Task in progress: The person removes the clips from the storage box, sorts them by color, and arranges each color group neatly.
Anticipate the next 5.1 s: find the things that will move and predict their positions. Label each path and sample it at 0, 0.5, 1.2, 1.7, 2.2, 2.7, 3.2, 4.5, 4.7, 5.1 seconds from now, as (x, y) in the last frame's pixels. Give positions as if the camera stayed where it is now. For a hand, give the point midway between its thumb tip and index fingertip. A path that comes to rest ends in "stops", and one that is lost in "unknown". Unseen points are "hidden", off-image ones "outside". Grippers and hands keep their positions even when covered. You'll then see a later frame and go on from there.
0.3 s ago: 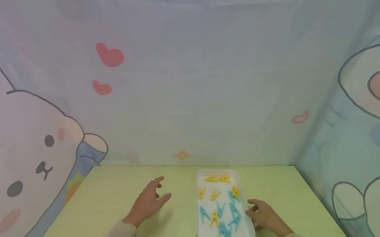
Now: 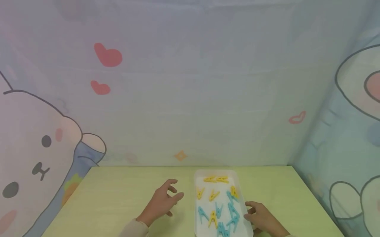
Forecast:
blue clothespin: (218, 211) (218, 211) (218, 211) hidden hidden hidden (218, 202) (165, 183) (160, 184) (151, 185)
left hand: (180, 182) (204, 189) (215, 196) (217, 198) (217, 198) (216, 197) (211, 196) (167, 175) (161, 176) (151, 179)

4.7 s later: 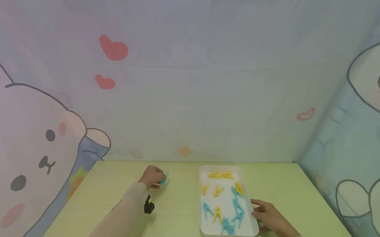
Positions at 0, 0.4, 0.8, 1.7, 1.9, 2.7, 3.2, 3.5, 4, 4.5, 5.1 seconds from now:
blue clothespin: (164, 180) (155, 181) (153, 182) hidden hidden (150, 183) stops
left hand: (165, 172) (155, 174) (152, 176) (152, 176) (159, 173) (196, 177) (215, 193) (220, 205) (222, 216) stops

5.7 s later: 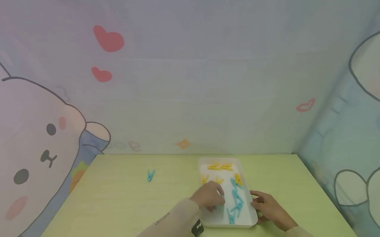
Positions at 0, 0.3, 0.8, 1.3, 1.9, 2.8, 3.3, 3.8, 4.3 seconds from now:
blue clothespin: hidden (217, 203) (204, 193) (189, 185) (173, 180) hidden hidden hidden hidden
left hand: (219, 195) (216, 190) (205, 181) (190, 176) (175, 170) (160, 170) stops

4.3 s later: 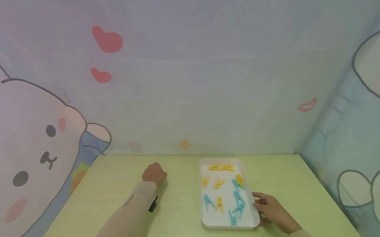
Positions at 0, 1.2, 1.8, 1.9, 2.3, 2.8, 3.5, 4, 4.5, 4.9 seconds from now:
yellow clothespin: (219, 204) (219, 204) (219, 204) (219, 204) (219, 204) hidden hidden (219, 198) (215, 192) (207, 185)
left hand: (161, 172) (200, 175) (215, 188) (216, 190) (218, 194) (218, 197) (218, 192) (216, 188) (214, 182) (207, 176)

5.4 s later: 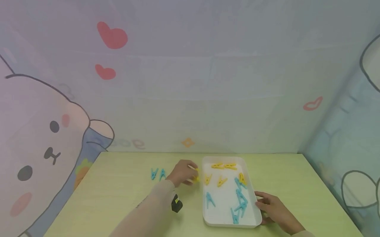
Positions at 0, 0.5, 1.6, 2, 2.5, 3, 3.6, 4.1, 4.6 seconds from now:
yellow clothespin: (196, 176) (182, 174) (177, 176) (176, 177) hidden hidden (174, 173) stops
left hand: (196, 168) (183, 164) (174, 166) (174, 167) (175, 163) (190, 160) (210, 164) (217, 170) (217, 173)

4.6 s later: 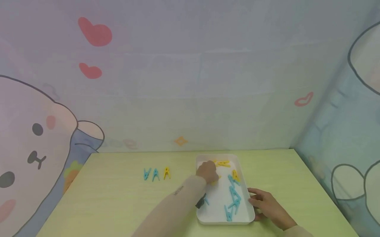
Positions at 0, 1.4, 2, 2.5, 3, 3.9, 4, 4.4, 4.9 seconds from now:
yellow clothespin: (216, 180) (211, 175) (199, 169) (184, 167) (166, 168) (139, 174) (139, 174) (139, 173) hidden
left hand: (211, 172) (209, 169) (197, 162) (181, 160) (165, 159) (139, 166) (139, 167) (139, 167) (141, 161)

